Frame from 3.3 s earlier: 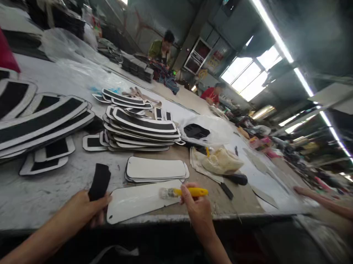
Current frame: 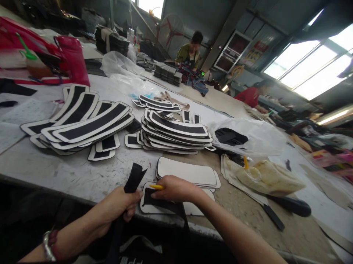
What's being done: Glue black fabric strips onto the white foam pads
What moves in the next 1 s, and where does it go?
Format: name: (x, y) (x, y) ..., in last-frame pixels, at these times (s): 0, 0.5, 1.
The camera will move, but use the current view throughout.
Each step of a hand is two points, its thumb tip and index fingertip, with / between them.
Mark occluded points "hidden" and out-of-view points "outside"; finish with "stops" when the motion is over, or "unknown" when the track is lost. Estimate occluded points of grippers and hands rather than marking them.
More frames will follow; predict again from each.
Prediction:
yellow-handled glue brush: (159, 187) (165, 191) (212, 197)
bunch of black fabric strips: (132, 185) (138, 185) (139, 182)
white foam pad: (174, 202) (174, 202) (181, 204)
left hand: (147, 189)/(136, 200) (150, 192)/(138, 207) (150, 193)/(137, 211)
right hand: (154, 197)/(165, 199) (162, 203)/(171, 201) (207, 198)/(208, 201)

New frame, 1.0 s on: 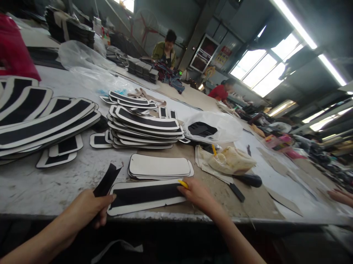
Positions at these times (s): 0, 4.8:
yellow-handled glue brush: (185, 185) (200, 210)
bunch of black fabric strips: (106, 183) (69, 198)
left hand: (119, 192)/(103, 214) (104, 207)/(92, 219)
right hand: (180, 187)/(182, 189) (191, 188)/(191, 195)

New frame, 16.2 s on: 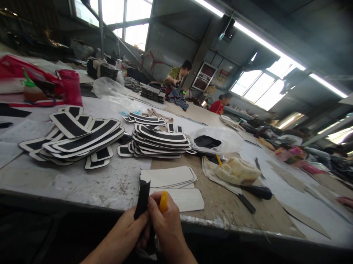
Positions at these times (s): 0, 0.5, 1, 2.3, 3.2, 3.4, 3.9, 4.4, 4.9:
yellow-handled glue brush: (162, 211) (172, 214) (213, 195) (179, 193) (199, 193) (198, 192) (197, 191) (200, 192) (213, 191)
bunch of black fabric strips: (142, 204) (144, 208) (139, 225) (138, 189) (140, 191) (140, 192) (139, 193) stops
black fabric strip: hidden (162, 197) (202, 191) (169, 199) (172, 199) stops
left hand: (157, 204)/(150, 230) (161, 214)/(154, 232) (153, 226)/(147, 238) (151, 193)/(141, 211) (154, 197)/(144, 214) (154, 198)/(142, 218) (152, 200)/(140, 221) stops
right hand: (149, 199)/(149, 202) (166, 192)/(165, 200) (195, 184)/(196, 191) (176, 202)/(181, 203) (194, 195)/(196, 197) (194, 195)/(196, 197) (194, 194)/(196, 197) (196, 193)/(198, 197) (207, 188)/(208, 196)

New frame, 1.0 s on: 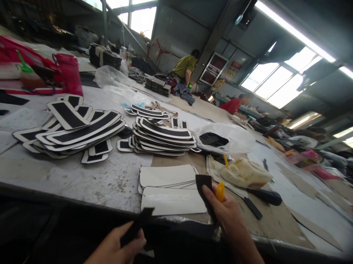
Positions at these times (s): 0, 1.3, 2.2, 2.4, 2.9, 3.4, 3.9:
yellow-handled glue brush: (220, 202) (180, 194) (201, 194) (201, 193) (199, 192) (203, 193) (218, 194)
bunch of black fabric strips: (135, 229) (136, 188) (138, 190) (138, 191) (137, 192) stops
black fabric strip: (207, 197) (169, 201) stops
left hand: (149, 232)/(143, 242) (150, 193)/(137, 213) (153, 197)/(140, 216) (153, 198)/(139, 219) (151, 200)/(137, 223) stops
right hand: (199, 188)/(200, 195) (176, 204)/(182, 205) (196, 196)/(198, 198) (196, 196)/(198, 198) (196, 195)/(198, 198) (198, 194)/(201, 198) (211, 190)/(211, 198)

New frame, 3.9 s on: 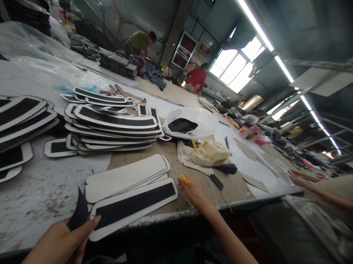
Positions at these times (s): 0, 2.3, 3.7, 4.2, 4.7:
yellow-handled glue brush: (186, 181) (174, 191) (168, 200) (167, 199) (159, 162)
bunch of black fabric strips: (79, 214) outside hidden hidden outside
white foam pad: (134, 208) (97, 225) (66, 230) (74, 223) (62, 189)
black fabric strip: (134, 206) (99, 221) (65, 229) (74, 221) (69, 185)
left hand: (101, 215)/(77, 255) (2, 253)/outside unknown
right hand: (179, 179)/(180, 187) (161, 184)/(163, 201) (152, 186)/(156, 196) (155, 181)/(159, 191) (146, 155)/(148, 176)

